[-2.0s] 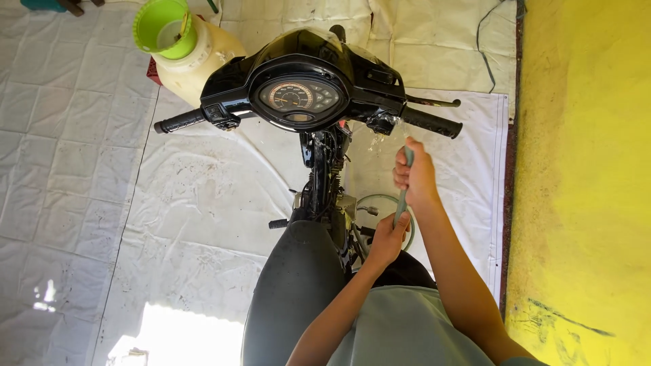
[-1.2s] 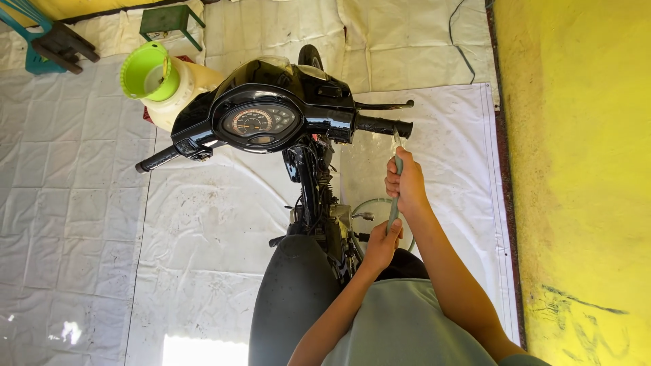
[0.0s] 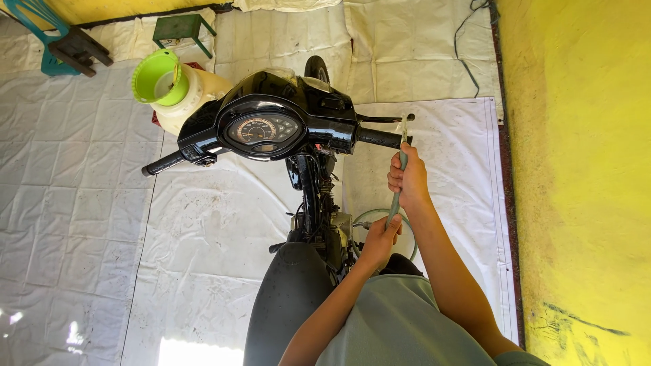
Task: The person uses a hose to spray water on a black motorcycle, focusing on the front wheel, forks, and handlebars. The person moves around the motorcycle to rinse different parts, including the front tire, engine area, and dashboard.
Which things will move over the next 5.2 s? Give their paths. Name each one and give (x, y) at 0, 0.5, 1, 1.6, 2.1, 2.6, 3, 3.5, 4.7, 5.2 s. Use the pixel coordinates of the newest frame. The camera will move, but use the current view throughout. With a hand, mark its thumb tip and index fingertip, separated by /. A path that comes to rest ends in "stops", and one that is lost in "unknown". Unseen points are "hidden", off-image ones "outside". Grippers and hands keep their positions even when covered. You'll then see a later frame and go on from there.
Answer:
green garden hose: (394, 207) (376, 206) (381, 205) (400, 210) (360, 212) (316, 197) (290, 200) (247, 214) (232, 219) (271, 218)
left hand: (396, 214)/(399, 235) (378, 213)/(385, 233) (383, 212)/(389, 232) (403, 216)/(406, 237) (363, 219)/(374, 236) (321, 203)/(334, 220) (296, 205)/(312, 218) (253, 218)/(275, 226) (240, 222)/(260, 228) (281, 220)/(299, 230)
right hand: (405, 143)/(401, 165) (376, 142)/(376, 165) (383, 141)/(382, 164) (413, 145)/(408, 168) (351, 151)/(353, 172) (293, 133)/(300, 156) (258, 137)/(266, 160) (199, 167)/(213, 184) (183, 178)/(195, 194) (229, 173)/(239, 190)

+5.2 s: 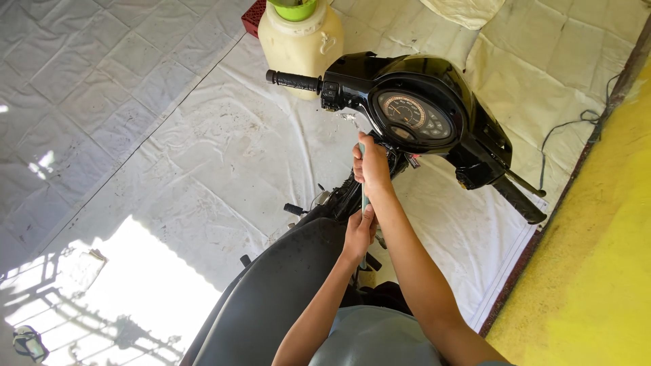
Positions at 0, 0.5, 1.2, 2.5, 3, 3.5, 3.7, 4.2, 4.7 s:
green garden hose: (364, 198) (368, 201) (435, 239) (521, 299) (512, 277) (498, 251) (528, 243) (588, 221) (573, 184)
left hand: (367, 204)/(377, 224) (370, 204)/(378, 225) (431, 246)/(429, 266) (522, 301)/(514, 316) (487, 284)/(479, 282) (449, 251)/(449, 255) (485, 250)/(487, 247) (550, 237)/(541, 238) (585, 148)/(581, 164)
right hand: (361, 134)/(359, 156) (366, 135)/(364, 158) (467, 176)/(456, 198) (533, 242)/(521, 263) (574, 187)/(558, 209) (578, 164)/(563, 183) (618, 140)/(601, 161) (593, 126)/(592, 151) (540, 83)/(547, 103)

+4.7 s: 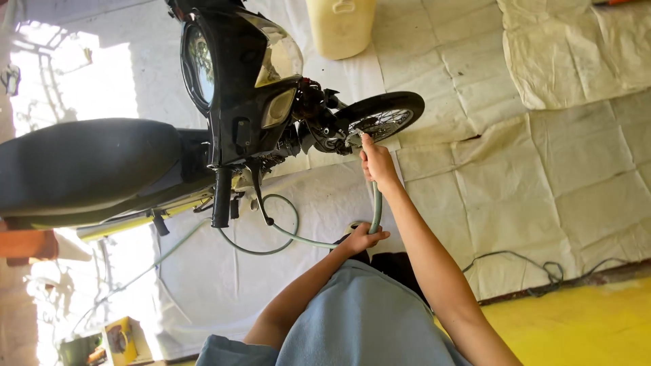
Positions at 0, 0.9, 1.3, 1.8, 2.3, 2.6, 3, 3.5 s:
green garden hose: (331, 245) (468, 184) (470, 175) (465, 150) (504, 114) (495, 132) (493, 136) (482, 100)
left hand: (390, 236)/(376, 246) (531, 159)/(524, 171) (525, 137)/(522, 149) (506, 107)/(510, 117) (523, 65)/(535, 73) (510, 79)/(521, 89) (507, 84)/(515, 93) (483, 53)/(494, 59)
right hand: (366, 136)/(364, 160) (462, 79)/(471, 100) (431, 88)/(446, 102) (415, 73)/(432, 80) (426, 60)/(445, 61) (421, 67)/(440, 68) (418, 67)/(436, 69) (395, 47)/(412, 48)

